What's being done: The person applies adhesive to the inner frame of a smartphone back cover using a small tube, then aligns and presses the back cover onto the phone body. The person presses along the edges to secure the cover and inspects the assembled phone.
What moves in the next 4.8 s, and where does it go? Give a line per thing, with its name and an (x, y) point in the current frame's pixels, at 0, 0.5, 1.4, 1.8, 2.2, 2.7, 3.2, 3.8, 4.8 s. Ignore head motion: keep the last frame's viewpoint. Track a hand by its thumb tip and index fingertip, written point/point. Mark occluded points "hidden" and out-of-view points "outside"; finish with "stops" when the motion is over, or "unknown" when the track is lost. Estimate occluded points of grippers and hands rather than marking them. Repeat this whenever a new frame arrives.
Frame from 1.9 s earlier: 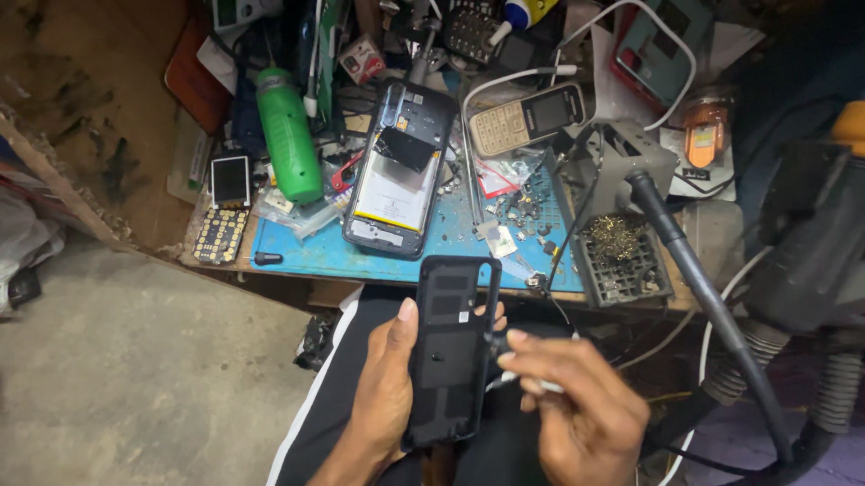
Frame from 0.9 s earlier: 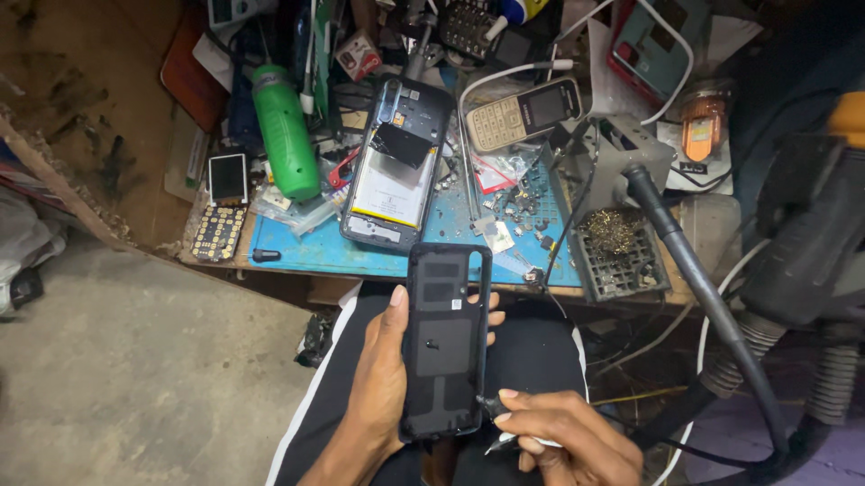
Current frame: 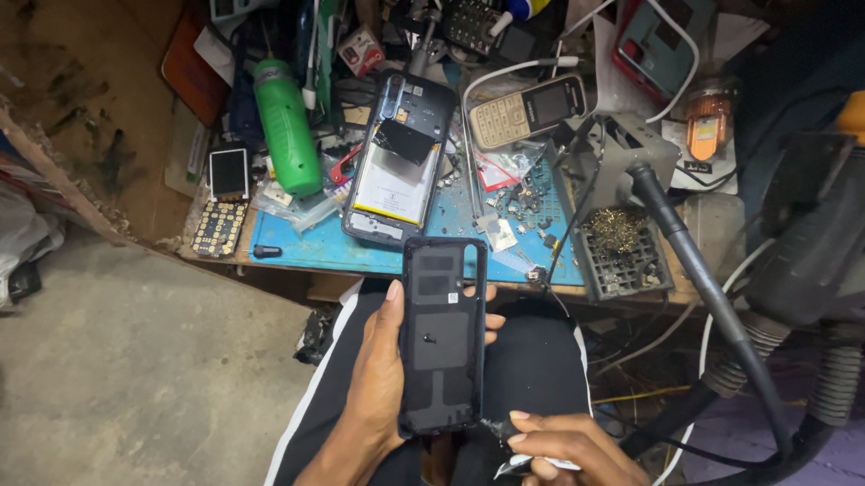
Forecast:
black phone back cover: (443, 336) (452, 340) (471, 359) (470, 364) (468, 352) (466, 348) (457, 342) (451, 340) (451, 337)
black and yellow adhesive tube: (524, 455) (526, 405) (537, 313) (527, 319) (492, 363) (481, 373) (442, 456) (467, 460) (509, 456)
left hand: (392, 279)/(470, 283) (406, 286)/(480, 291) (445, 307)/(497, 336) (455, 315)/(498, 352) (419, 300)/(504, 323) (407, 291)/(501, 315) (395, 285)/(493, 307) (411, 290)/(482, 297) (407, 290)/(480, 294)
right hand: (539, 458)/(524, 441) (541, 397)/(521, 390) (547, 309)/(540, 296) (536, 315)/(528, 302) (504, 355)/(490, 347) (493, 363)/(478, 358) (457, 440)/(439, 442) (478, 454)/(464, 455) (533, 438)/(509, 443)

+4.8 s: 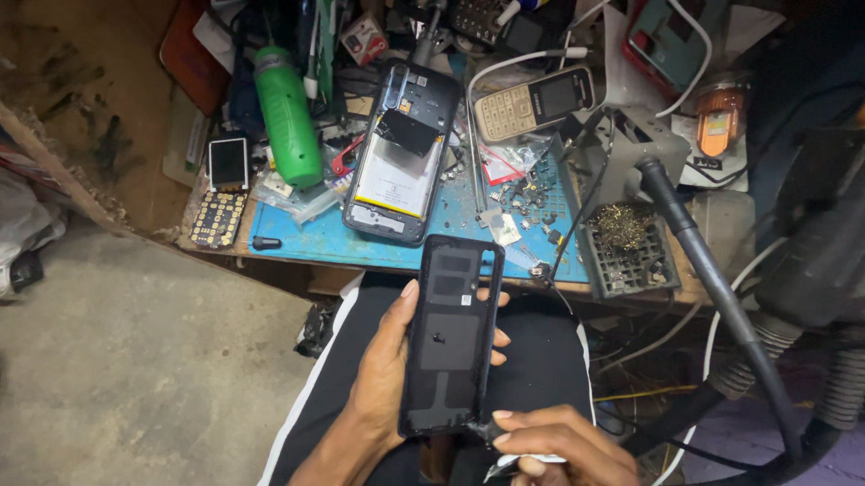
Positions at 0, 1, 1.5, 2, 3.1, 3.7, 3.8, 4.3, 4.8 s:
black phone back cover: (451, 335) (472, 351) (479, 365) (451, 335) (439, 359) (453, 364) (460, 366) (469, 352) (478, 336)
black and yellow adhesive tube: (510, 455) (546, 367) (565, 318) (553, 276) (541, 271) (516, 282) (516, 283) (506, 267) (521, 261)
left hand: (407, 287)/(482, 291) (440, 296)/(497, 317) (457, 312)/(516, 337) (398, 285)/(474, 282) (375, 329)/(469, 304) (382, 333)/(478, 298) (388, 335)/(477, 301) (412, 308)/(501, 322) (429, 301)/(504, 322)
right hand: (534, 437)/(510, 442) (564, 366)/(551, 353) (579, 317)/(574, 300) (569, 284)/(567, 248) (534, 309)/(580, 277) (503, 337)/(565, 301) (511, 338)/(567, 300) (593, 307)/(595, 292) (258, 324)/(244, 308)

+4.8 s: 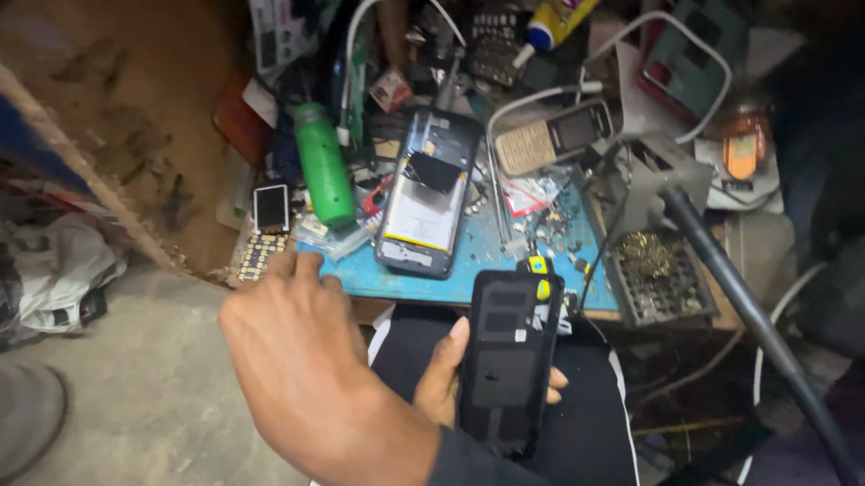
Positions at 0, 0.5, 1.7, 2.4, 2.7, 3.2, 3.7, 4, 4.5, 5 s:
black phone back cover: (508, 364) (506, 349) (482, 384) (485, 392) (486, 393) (489, 395) (488, 395) (488, 395) stops
black and yellow adhesive tube: (547, 290) (547, 283) (551, 344) (555, 360) (556, 362) (558, 364) (558, 363) (557, 365) (558, 369) (559, 375)
small black tube cap: hidden hidden (595, 261) (584, 291) (583, 292) (582, 297) (570, 309) (566, 313) (565, 319) (569, 325)
left hand: (459, 331)/(533, 350) (449, 309)/(533, 317) (427, 347)/(515, 330) (422, 361)/(516, 348) (425, 361)/(517, 350) (427, 364)/(520, 350) (429, 364)/(521, 352) (430, 363)/(521, 353) (435, 370)/(518, 357) (426, 369)/(520, 356)
right hand: (304, 354)/(292, 339) (296, 326)/(293, 320) (638, 273)/(630, 263) (619, 265)/(598, 264) (615, 267)/(593, 268) (614, 267)/(588, 271) (590, 287)/(580, 279) (586, 294)/(585, 285) (585, 307)/(592, 304) (570, 303)/(592, 317)

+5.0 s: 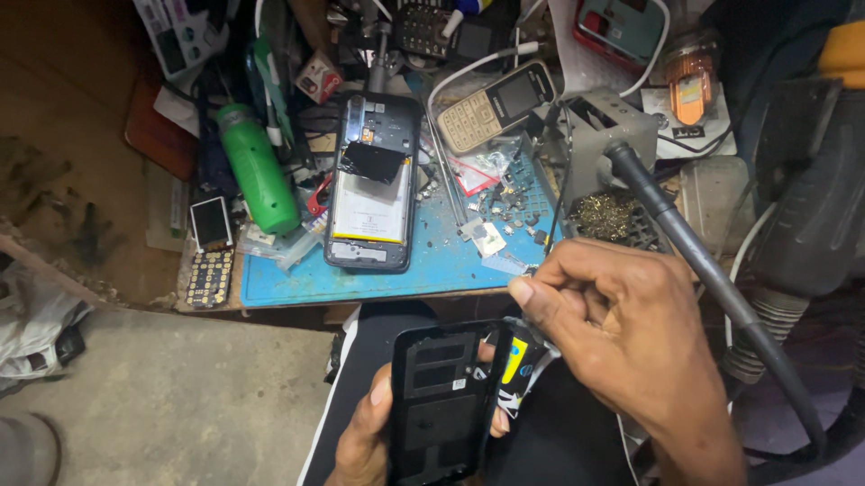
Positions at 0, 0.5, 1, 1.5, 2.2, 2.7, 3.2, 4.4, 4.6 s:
black phone back cover: (445, 405) (432, 403) (437, 411) (409, 400) (396, 396) (362, 378) (356, 363) (395, 356) (403, 357)
black and yellow adhesive tube: (518, 367) (511, 348) (519, 360) (494, 343) (477, 313) (463, 233) (258, 121) outside outside
small black tube cap: (530, 309) (524, 280) (529, 308) (488, 272) (421, 234) (392, 127) hidden hidden hidden
left hand: (370, 382)/(481, 349) (360, 377)/(473, 340) (364, 379)/(476, 344) (329, 368)/(451, 330) (315, 368)/(434, 310) (280, 347)/(377, 287) (276, 344)/(360, 290) (324, 334)/(409, 297) (333, 327)/(421, 294)
right hand: (519, 290)/(545, 301) (553, 249)/(542, 267) (540, 292)/(535, 287) (554, 279)/(528, 281) (494, 345)/(495, 325) (461, 266)/(468, 204) (250, 181)/(200, 121) (433, 123)/(425, 76) (448, 233)/(431, 206)

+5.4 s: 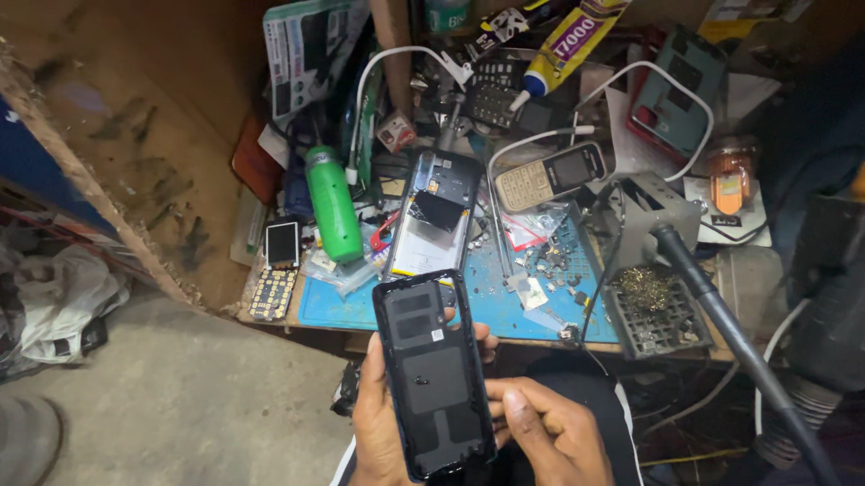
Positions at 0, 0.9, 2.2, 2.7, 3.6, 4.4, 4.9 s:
black phone back cover: (434, 375) (407, 375) (407, 384) (425, 370) (425, 312) (463, 331) (402, 312)
opened smartphone body: (432, 224) (426, 222) (528, 285) (566, 293) (540, 330) (539, 332) (546, 337)
left hand: (372, 338)/(448, 314) (341, 339)/(403, 293) (343, 367)/(425, 326) (362, 353)/(437, 319) (382, 261)/(423, 243) (418, 281)/(458, 263) (344, 268)/(405, 244)
right hand: (513, 391)/(483, 388) (447, 197)/(481, 167) (553, 263)/(520, 245) (549, 285)/(563, 246) (527, 321)/(547, 265) (538, 336)/(557, 273) (607, 312)/(554, 265)

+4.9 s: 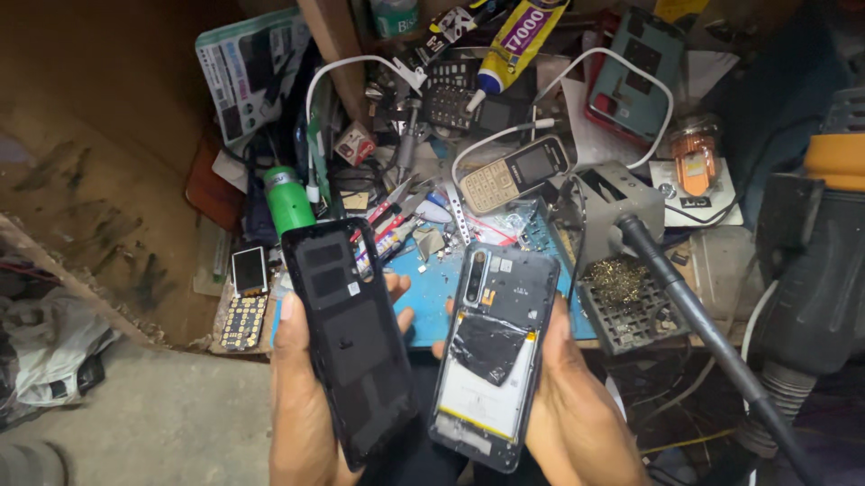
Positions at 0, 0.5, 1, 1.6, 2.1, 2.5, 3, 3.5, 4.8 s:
black phone back cover: (353, 340) (403, 346) (395, 341) (401, 342) (413, 349) (413, 352) (420, 347) (424, 348) (427, 322)
opened smartphone body: (495, 355) (501, 348) (468, 346) (448, 343) (448, 348) (443, 343) (437, 337) (440, 338) (439, 321)
left hand: (283, 304)/(353, 267) (367, 321)/(389, 278) (361, 311)/(381, 279) (367, 317)/(379, 282) (373, 324)/(402, 287) (384, 330)/(415, 292) (395, 331)/(424, 293) (398, 332)/(420, 288) (448, 335)/(403, 279)
right hand: (558, 321)/(507, 274) (531, 351)/(497, 290) (488, 368)/(468, 297) (465, 377)/(455, 308) (428, 370)/(452, 304) (419, 364)/(449, 297) (420, 362)/(451, 296) (419, 365)/(450, 296) (452, 393)/(448, 310)

